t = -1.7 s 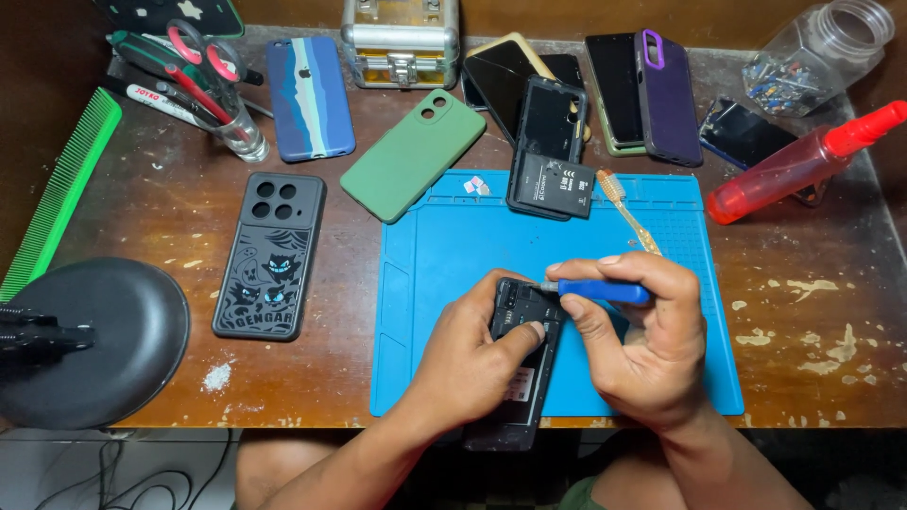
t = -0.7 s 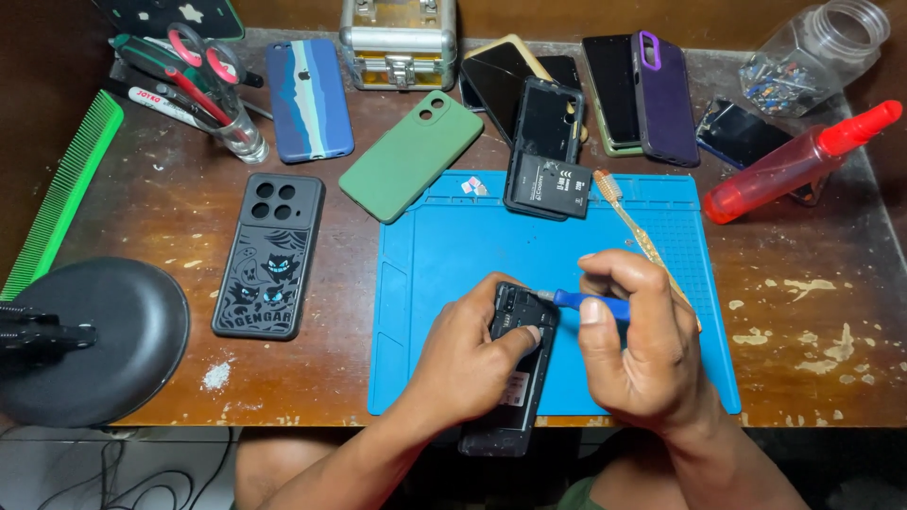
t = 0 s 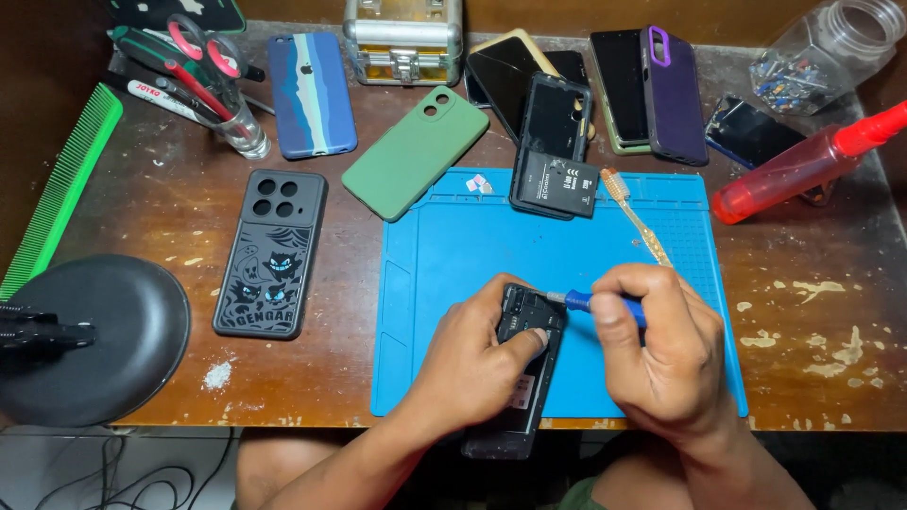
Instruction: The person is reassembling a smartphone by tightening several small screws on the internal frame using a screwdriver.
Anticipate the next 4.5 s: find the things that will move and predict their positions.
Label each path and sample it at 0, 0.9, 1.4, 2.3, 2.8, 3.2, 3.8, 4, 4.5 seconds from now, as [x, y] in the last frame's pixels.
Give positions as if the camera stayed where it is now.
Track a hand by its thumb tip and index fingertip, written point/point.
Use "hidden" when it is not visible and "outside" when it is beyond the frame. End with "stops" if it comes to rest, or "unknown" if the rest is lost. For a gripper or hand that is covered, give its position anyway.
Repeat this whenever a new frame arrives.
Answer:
right hand: [607, 299]/[603, 290] [606, 304]/[610, 281] [589, 314]/[614, 283] [591, 312]/[602, 282] [588, 315]/[599, 277] [598, 310]/[604, 270] [581, 327]/[604, 290] [591, 312]/[597, 288] [591, 307]/[603, 281]

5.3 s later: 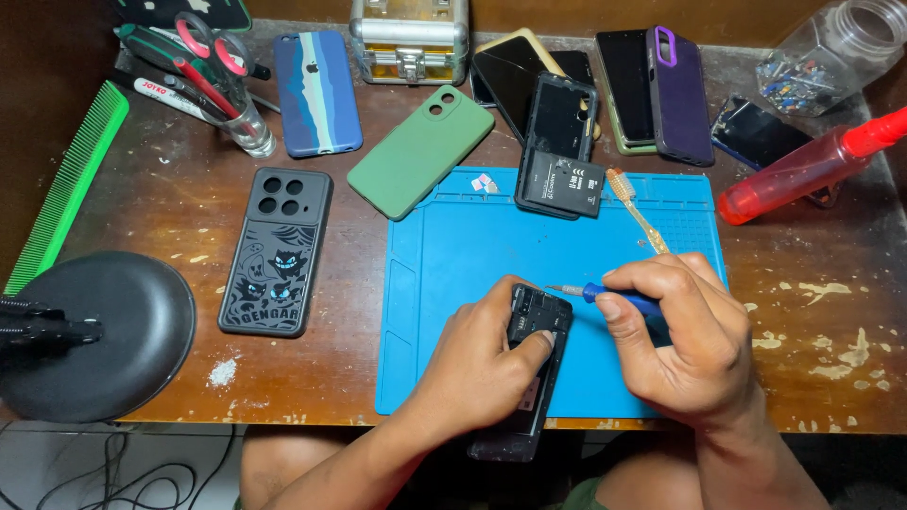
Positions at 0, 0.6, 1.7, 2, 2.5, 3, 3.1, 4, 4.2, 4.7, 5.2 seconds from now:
black smartphone with exposed internal frame: [522, 371] [490, 344] [498, 341] [524, 363] [520, 375] [520, 378] [520, 378] [523, 386] stops
blue-handled screwdriver: [607, 297] [589, 297] [644, 293] [676, 293] [603, 314] [592, 312] [591, 311] [591, 321] stops
left hand: [544, 332]/[533, 320] [504, 298]/[504, 282] [516, 298]/[515, 282] [550, 326]/[549, 310] [547, 344]/[545, 317] [548, 340]/[538, 327] [548, 338]/[528, 334] [549, 346]/[523, 344] stops
right hand: [606, 297]/[614, 285] [581, 297]/[577, 270] [617, 302]/[634, 276] [653, 302]/[660, 278] [587, 325]/[594, 294] [574, 320]/[581, 293] [571, 318]/[580, 294] [586, 334]/[601, 297] [599, 329]/[601, 298] [599, 343]/[602, 304] [594, 336]/[616, 304]

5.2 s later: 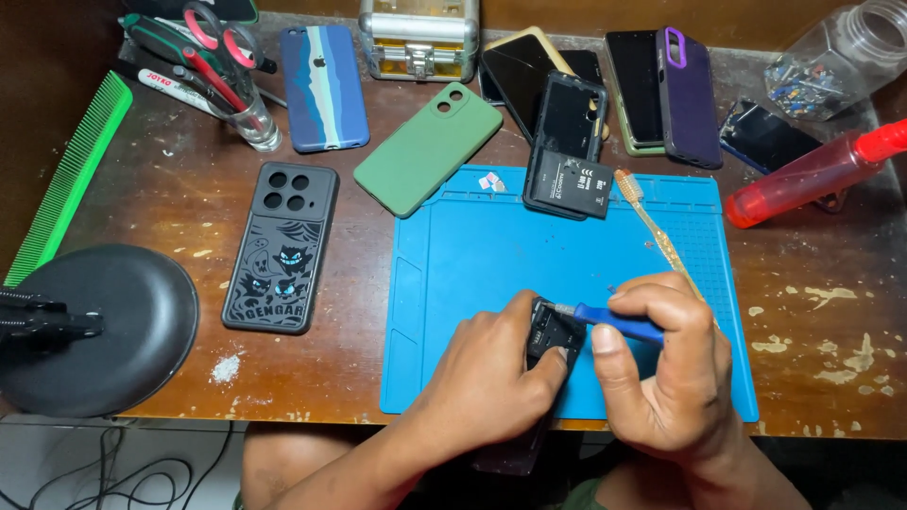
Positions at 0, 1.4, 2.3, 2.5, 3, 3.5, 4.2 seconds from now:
black smartphone with exposed internal frame: [530, 385] [529, 383] [530, 384] [529, 384] [531, 384] [499, 356] [475, 334]
blue-handled screwdriver: [607, 320] [606, 323] [612, 328] [609, 322] [619, 327] [633, 297] hidden
left hand: [559, 347]/[534, 344] [558, 346]/[533, 341] [558, 347]/[533, 340] [558, 346]/[534, 341] [558, 347]/[535, 337] [525, 320]/[516, 308] [496, 283]/[494, 264]
right hand: [603, 335]/[626, 303] [615, 325]/[615, 302] [617, 329]/[636, 302] [604, 336]/[623, 304] [608, 332]/[639, 306] [620, 299]/[649, 294] [591, 339]/[561, 278]

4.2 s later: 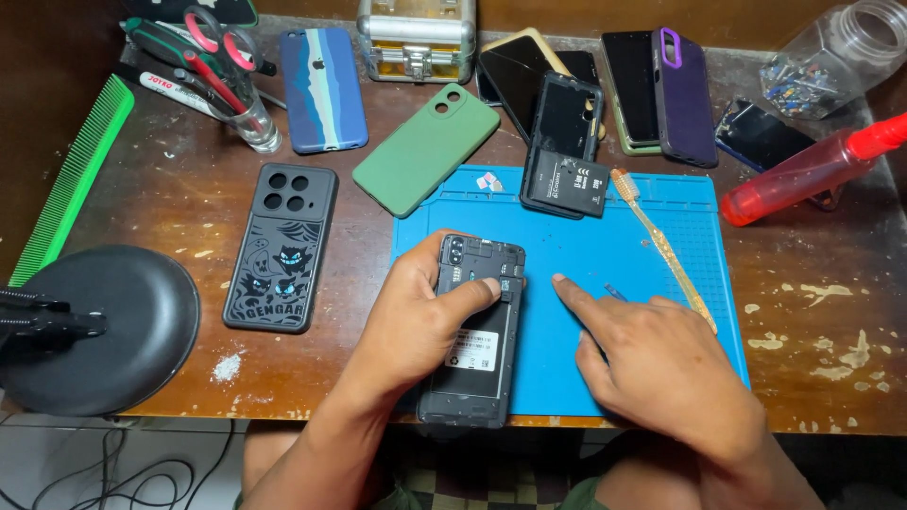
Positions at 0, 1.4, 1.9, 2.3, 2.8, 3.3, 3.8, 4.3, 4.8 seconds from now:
black smartphone with exposed internal frame: [473, 331] [508, 340] [523, 345] stops
blue-handled screwdriver: hidden [621, 285] [677, 291] [662, 303] [661, 298] [636, 301] [621, 305] stops
left hand: [493, 281]/[492, 262] [531, 299]/[529, 280] [546, 310]/[546, 288] [548, 311]/[544, 298] [547, 314]/[544, 296] [545, 315]/[543, 287] stops
right hand: [589, 337]/[559, 277] [606, 289]/[631, 263] [651, 297]/[671, 272] [654, 314]/[659, 283] [655, 304]/[658, 282] [625, 305]/[628, 286] [606, 310]/[607, 290] stops

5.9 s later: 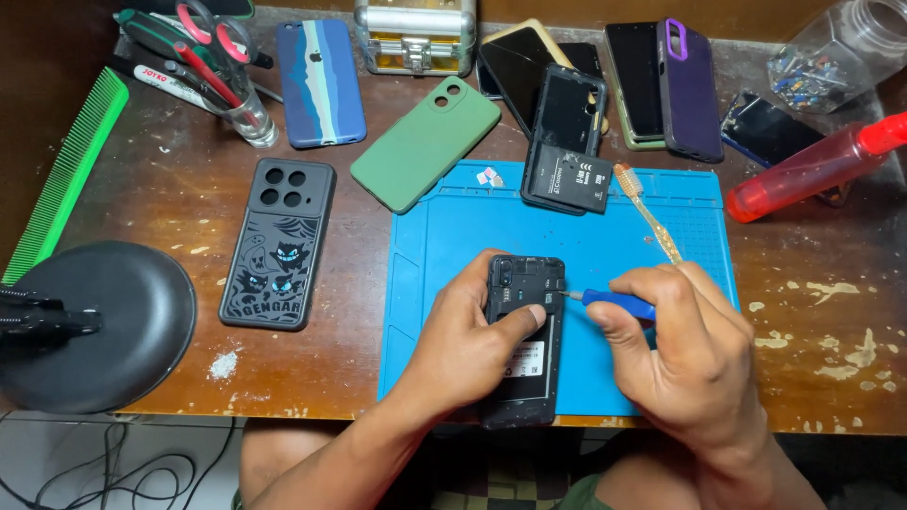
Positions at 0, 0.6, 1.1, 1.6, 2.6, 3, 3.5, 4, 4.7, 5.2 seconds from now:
black smartphone with exposed internal frame: [520, 341] [519, 343] [519, 343] [519, 344] [520, 345] [521, 346] [521, 346] [521, 345] [522, 346] [500, 310]
blue-handled screwdriver: [612, 302] [616, 299] [617, 306] [620, 306] [619, 306] [622, 310] [620, 314] [619, 306] [619, 305] [642, 280]
left hand: [538, 306]/[536, 286] [537, 308]/[536, 285] [539, 306]/[537, 286] [538, 308]/[539, 286] [540, 308]/[535, 290] [538, 311]/[539, 290] [538, 310]/[538, 288] [539, 309]/[539, 291] [540, 310]/[539, 290] [510, 278]/[499, 256]
right hand: [597, 312]/[622, 294] [609, 308]/[620, 264] [619, 311]/[623, 283] [624, 302]/[631, 282] [616, 316]/[621, 280] [627, 302]/[632, 287] [618, 326]/[625, 292] [621, 298]/[628, 296] [607, 303]/[615, 293] [622, 288]/[655, 280]

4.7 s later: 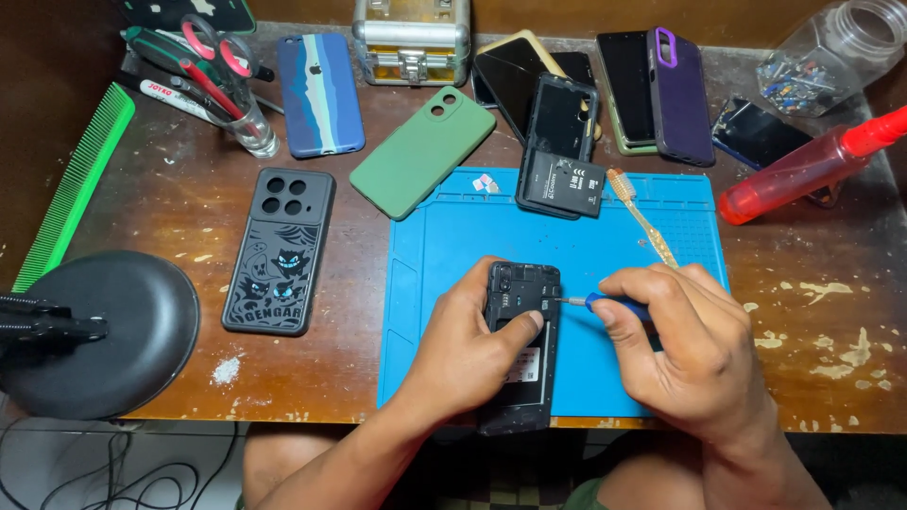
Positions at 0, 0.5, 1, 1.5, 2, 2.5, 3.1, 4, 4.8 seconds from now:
black smartphone with exposed internal frame: [517, 347] [495, 312] [488, 312] [496, 318] [494, 315] [529, 297] [592, 334] [472, 224] [478, 229]
blue-handled screwdriver: [611, 306] [634, 281] [591, 277] [594, 286] [597, 296] [628, 261] [692, 231] [603, 306] [594, 309]
left hand: [534, 312]/[534, 292] [505, 281]/[494, 259] [500, 276]/[491, 257] [510, 286]/[502, 265] [509, 285]/[503, 260] [503, 274]/[475, 254] [569, 387]/[583, 338] [520, 286]/[492, 225] [524, 286]/[526, 245]
right hand: [598, 303]/[606, 294] [615, 290]/[646, 282] [590, 286]/[582, 248] [585, 296]/[568, 238] [592, 296]/[587, 240] [619, 273]/[608, 261] [629, 269]/[696, 204] [577, 308]/[565, 267] [570, 312]/[558, 274]

